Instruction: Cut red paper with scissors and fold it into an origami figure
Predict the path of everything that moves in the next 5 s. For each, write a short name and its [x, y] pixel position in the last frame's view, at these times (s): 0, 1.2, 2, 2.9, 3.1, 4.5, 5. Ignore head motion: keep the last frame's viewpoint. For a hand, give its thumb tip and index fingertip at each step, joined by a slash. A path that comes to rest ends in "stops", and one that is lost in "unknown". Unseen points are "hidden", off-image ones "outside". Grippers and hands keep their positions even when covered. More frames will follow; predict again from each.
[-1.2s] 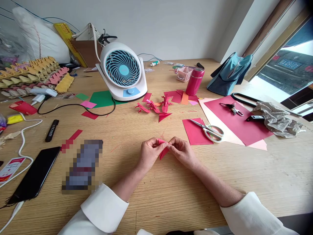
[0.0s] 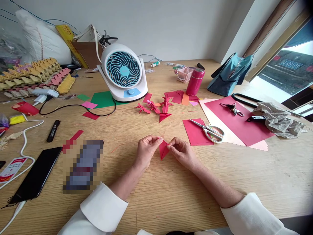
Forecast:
red folded paper triangle: [163, 148] [167, 138] [171, 141] [171, 141] [171, 141] [168, 138] [164, 144]
left hand: [164, 139]/[162, 141] [170, 144]/[168, 147] [167, 142]/[164, 145] [167, 143]/[163, 147] [165, 141]/[161, 146] [160, 139]/[162, 134] [160, 140]/[158, 138]
right hand: [167, 145]/[171, 150] [171, 141]/[173, 145] [176, 137]/[177, 142] [167, 145]/[167, 147] [167, 145]/[167, 146] [170, 143]/[170, 133] [174, 140]/[171, 133]

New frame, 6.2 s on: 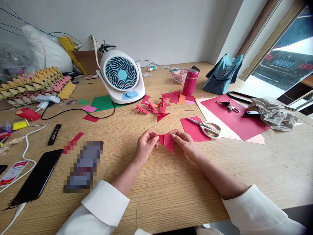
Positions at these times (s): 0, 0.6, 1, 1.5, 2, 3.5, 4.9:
red folded paper triangle: [167, 142] [168, 152] [169, 153] [166, 158] [167, 162] [174, 164] [175, 160]
left hand: [159, 137]/[157, 136] [160, 140]/[162, 141] [160, 142]/[163, 142] [158, 148]/[166, 149] [159, 156]/[169, 157] [168, 159]/[167, 160] [161, 156]/[160, 159]
right hand: [171, 135]/[169, 138] [168, 147]/[167, 147] [169, 146]/[171, 148] [172, 152]/[170, 155] [171, 156]/[170, 158] [176, 161]/[181, 161] [177, 155]/[183, 158]

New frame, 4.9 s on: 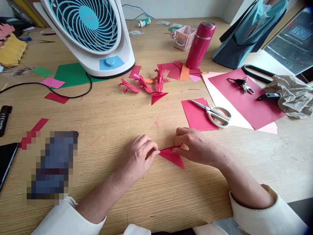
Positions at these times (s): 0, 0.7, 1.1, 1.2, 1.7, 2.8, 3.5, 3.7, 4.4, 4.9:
left hand: [156, 150]/[155, 154] [157, 172]/[166, 157] [158, 172]/[166, 157] [158, 172]/[166, 157] [156, 173]/[165, 157] [156, 174]/[165, 158] [160, 171]/[159, 153] [159, 171]/[158, 153] [159, 169]/[159, 151] [159, 168]/[158, 152]

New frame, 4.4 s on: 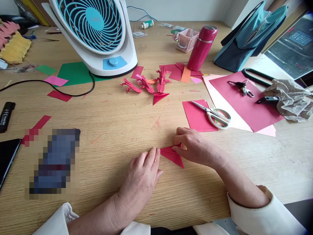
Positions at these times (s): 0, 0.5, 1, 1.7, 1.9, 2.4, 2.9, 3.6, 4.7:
red folded paper triangle: [173, 155] [172, 155] [173, 155] [174, 156] [174, 155] [171, 154] [167, 149] [164, 141] [163, 140]
left hand: [159, 168]/[159, 151] [159, 167]/[158, 151] [162, 167]/[162, 151] [162, 167]/[165, 152] [162, 168]/[169, 152] [166, 149]/[166, 142] [165, 147]/[163, 149] [162, 140]/[158, 146] [164, 142]/[162, 144]
right hand: [176, 146]/[181, 152] [176, 146]/[181, 152] [175, 147]/[181, 151] [176, 146]/[182, 151] [175, 147]/[181, 152] [173, 146]/[177, 149] [171, 146]/[173, 145] [165, 145]/[169, 143] [166, 142]/[170, 144]

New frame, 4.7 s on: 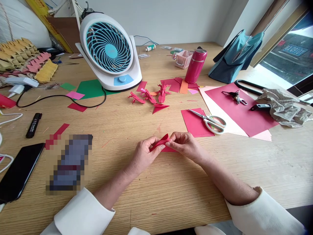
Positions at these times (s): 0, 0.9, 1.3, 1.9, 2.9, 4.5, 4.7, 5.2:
red folded paper triangle: [163, 143] [165, 147] [166, 147] [166, 148] [165, 150] [165, 141] [168, 139] [171, 136]
red folded paper triangle: [159, 108] [159, 108] [159, 108] [159, 108] [159, 108] [114, 102] [116, 104] [133, 122]
left hand: [165, 145]/[163, 147] [163, 148]/[157, 153] [165, 148]/[157, 154] [164, 148]/[157, 154] [163, 147]/[160, 151] [122, 105]/[117, 101] [116, 105]/[111, 106] [129, 119]/[129, 118]
right hand: [166, 144]/[170, 146] [168, 140]/[172, 142] [164, 146]/[169, 147] [169, 138]/[172, 139] [165, 147]/[168, 148] [166, 139]/[175, 146] [167, 137]/[176, 144] [171, 132]/[176, 139]

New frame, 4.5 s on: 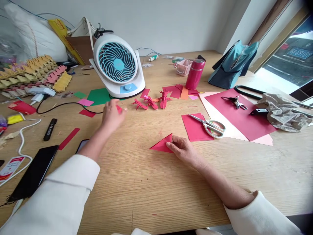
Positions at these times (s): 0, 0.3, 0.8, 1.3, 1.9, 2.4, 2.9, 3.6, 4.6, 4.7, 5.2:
red folded paper triangle: [163, 144] [166, 142] [169, 139] [168, 136] [166, 140] [169, 139] [186, 121] [190, 122] [192, 125] stops
red folded paper triangle: [119, 109] [121, 110] [136, 127] [159, 150] [159, 150] [159, 150] [162, 147] [159, 149] [158, 139] [157, 139] [156, 147]
left hand: [126, 112]/[122, 108] [121, 111]/[117, 112] [132, 124]/[132, 123] [154, 142]/[159, 137] [163, 144]/[161, 147] [159, 141]/[160, 144] [161, 143]/[163, 144] [160, 144]/[163, 145] [158, 140]/[155, 144] [158, 141]/[156, 143] [158, 140]/[157, 140]
right hand: [166, 143]/[174, 149] [167, 141]/[175, 148] [170, 136]/[176, 143] [171, 134]/[176, 141] [165, 143]/[169, 147] [169, 138]/[175, 143] [189, 123]/[193, 127] [193, 126]/[193, 129] [167, 143]/[167, 142] [166, 145]/[166, 141] [167, 146]/[165, 144]

